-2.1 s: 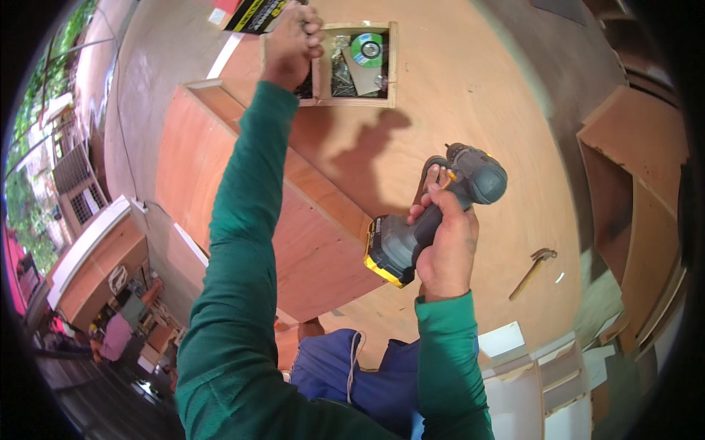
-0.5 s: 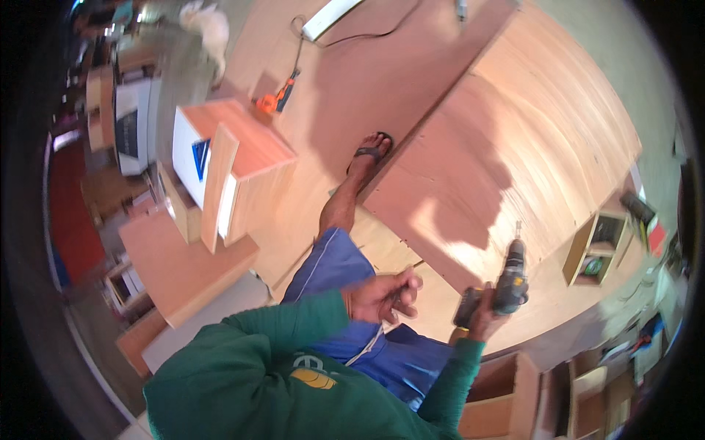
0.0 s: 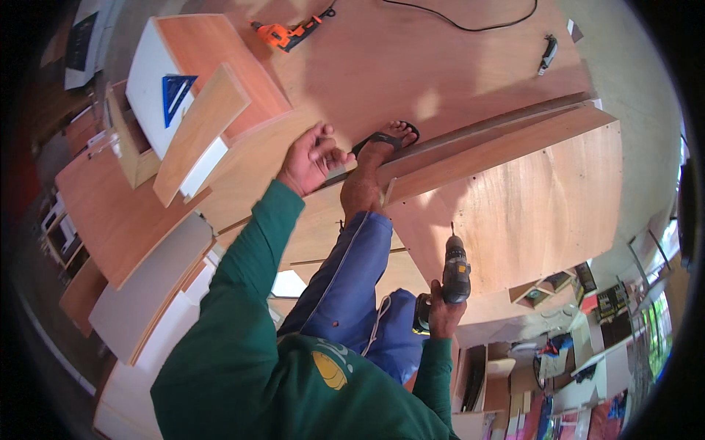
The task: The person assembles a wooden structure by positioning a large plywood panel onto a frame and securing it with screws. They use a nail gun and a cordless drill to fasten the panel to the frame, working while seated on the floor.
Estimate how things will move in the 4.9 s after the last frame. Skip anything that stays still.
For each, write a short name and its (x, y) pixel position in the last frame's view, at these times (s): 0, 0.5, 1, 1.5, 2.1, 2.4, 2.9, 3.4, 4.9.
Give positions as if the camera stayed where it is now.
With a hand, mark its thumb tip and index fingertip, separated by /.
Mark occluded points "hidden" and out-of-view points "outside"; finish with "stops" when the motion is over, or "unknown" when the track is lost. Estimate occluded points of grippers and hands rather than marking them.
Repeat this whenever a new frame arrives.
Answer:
grey and yellow cordless drill: (453, 282) (417, 297) (360, 326) (314, 287) (308, 286) (319, 299) (316, 299) (286, 285) (381, 406)
left hand: (319, 125)/(329, 136) (268, 207)/(266, 224) (261, 187)/(262, 188) (262, 194)/(258, 197) (260, 185)/(257, 177) (333, 222)/(327, 211) (346, 225)/(345, 219) (298, 223)/(296, 220) (482, 374)/(477, 369)
right hand: (436, 282)/(445, 277) (398, 296)/(406, 290) (355, 323)/(356, 314) (311, 279)/(312, 275) (301, 281)/(302, 279) (320, 295)/(320, 292) (317, 298)/(317, 290) (273, 282)/(277, 282) (357, 406)/(373, 401)

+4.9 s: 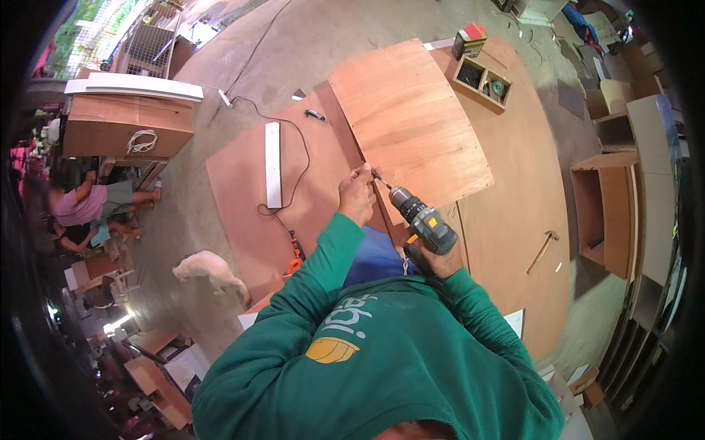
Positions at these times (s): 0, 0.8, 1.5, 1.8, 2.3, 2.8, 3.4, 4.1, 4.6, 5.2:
grey and yellow cordless drill: (425, 225) (339, 134) (408, 145) (462, 155) (467, 160) stops
small dark screw: (376, 175) (317, 116) (396, 140) (448, 156) (455, 161) (455, 162) (453, 166) (452, 163) (450, 168) (464, 140)
left hand: (367, 165)/(371, 167) (308, 110)/(312, 114) (394, 134)/(398, 139) (447, 152)/(449, 156) (454, 157)/(457, 162) (453, 158)/(458, 163) (452, 162)/(456, 167) (451, 159)/(453, 162) (450, 163)/(452, 166) (444, 153)/(443, 160)
right hand: (416, 244)/(418, 231) (336, 153)/(340, 132) (411, 159)/(417, 144) (457, 160)/(464, 159) (463, 165)/(470, 164) stops

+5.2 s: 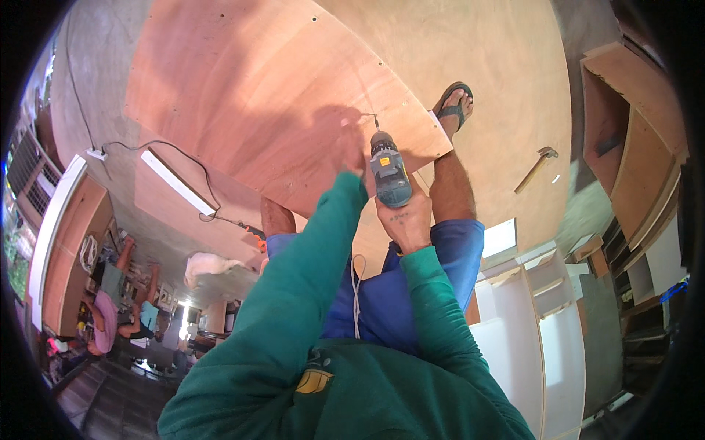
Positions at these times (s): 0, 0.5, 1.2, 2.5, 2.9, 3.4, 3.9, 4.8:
grey and yellow cordless drill: (389, 173) (389, 150) (385, 150) (385, 146) (384, 144) (383, 144) (383, 144) (272, 223)
left hand: (349, 122)/(354, 128) (438, 165)/(427, 163) (424, 163)/(414, 174) (415, 159)/(407, 165) (414, 158)/(410, 160) (413, 154)/(408, 155) (413, 156)/(407, 157) (248, 245)/(286, 231)
right hand: (377, 192)/(392, 179) (394, 189)/(405, 177) (398, 181)/(405, 171) (391, 176)/(414, 153) (389, 181)/(411, 157) (393, 169)/(403, 162) (384, 179)/(399, 155) (273, 250)/(276, 236)

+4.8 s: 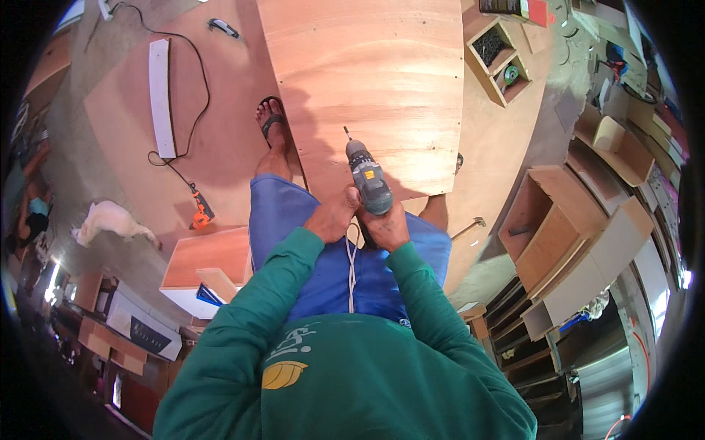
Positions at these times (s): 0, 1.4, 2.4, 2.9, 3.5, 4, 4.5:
grey and yellow cordless drill: (370, 181) (349, 251) (337, 224) (336, 215) (339, 207) (336, 202) (336, 201)
small dark screw: hidden (335, 186) (330, 173) (330, 167) stops
left hand: (357, 189)/(365, 196) (332, 171)/(338, 180) (328, 169)/(332, 171) (327, 166)/(328, 169) (327, 162)/(329, 164) stops
right hand: (357, 206)/(360, 196) (337, 268)/(347, 253) (332, 242)/(340, 228) (329, 229)/(338, 218) (332, 219)/(340, 212) stops

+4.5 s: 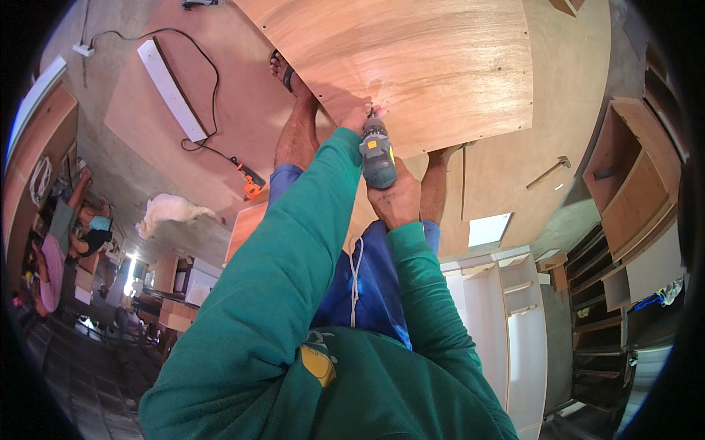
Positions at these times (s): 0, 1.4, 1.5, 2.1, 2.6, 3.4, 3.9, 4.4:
grey and yellow cordless drill: (377, 154) (387, 149) (386, 149) (382, 145) (380, 144) stops
left hand: (367, 102)/(372, 102) (401, 158)/(394, 147) (399, 159)/(392, 148) (392, 155)/(390, 142) (390, 152)/(388, 141) (386, 153)/(386, 143) stops
right hand: (372, 176)/(385, 169) (382, 175)/(398, 164) (381, 176)/(396, 166) (382, 168)/(391, 157) (377, 170)/(389, 157) (376, 168)/(390, 162) (376, 169)/(390, 162) (376, 168)/(389, 152)

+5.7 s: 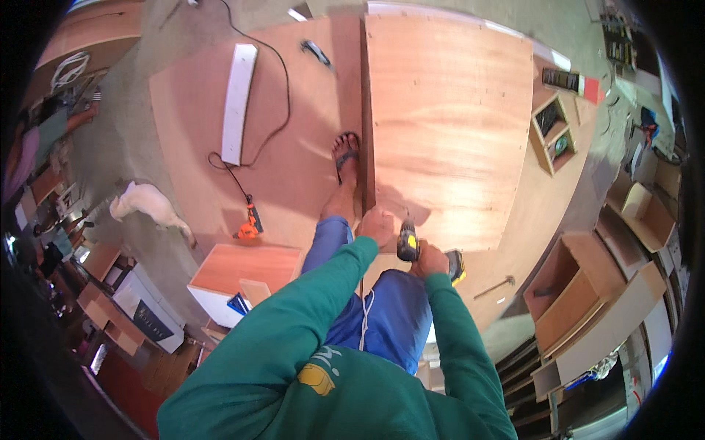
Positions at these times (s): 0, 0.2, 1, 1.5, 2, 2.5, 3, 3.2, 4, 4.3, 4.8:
grey and yellow cordless drill: (411, 244) (411, 248) (391, 258) (373, 303) (435, 159) (486, 111) (487, 87) (467, 53) (430, 50) (428, 50) (424, 54)
left hand: (387, 216)/(383, 213) (348, 211)/(351, 211) (361, 252)/(385, 277) (340, 311)/(351, 318) (376, 200)/(367, 230) (427, 166)/(426, 155) (407, 94)/(399, 104) (365, 25)/(367, 32) outside/(352, 2) (342, 1)/(353, 7) (346, 7)/(357, 13)
right hand: (415, 259)/(421, 246) (412, 264)/(422, 253) (355, 287)/(369, 271) (343, 320)/(353, 307) (399, 209)/(412, 188) (459, 156)/(469, 143) (467, 105)/(477, 98) (462, 71)/(467, 69) (432, 69)/(425, 42) (433, 72)/(425, 46) (431, 76)/(425, 48)

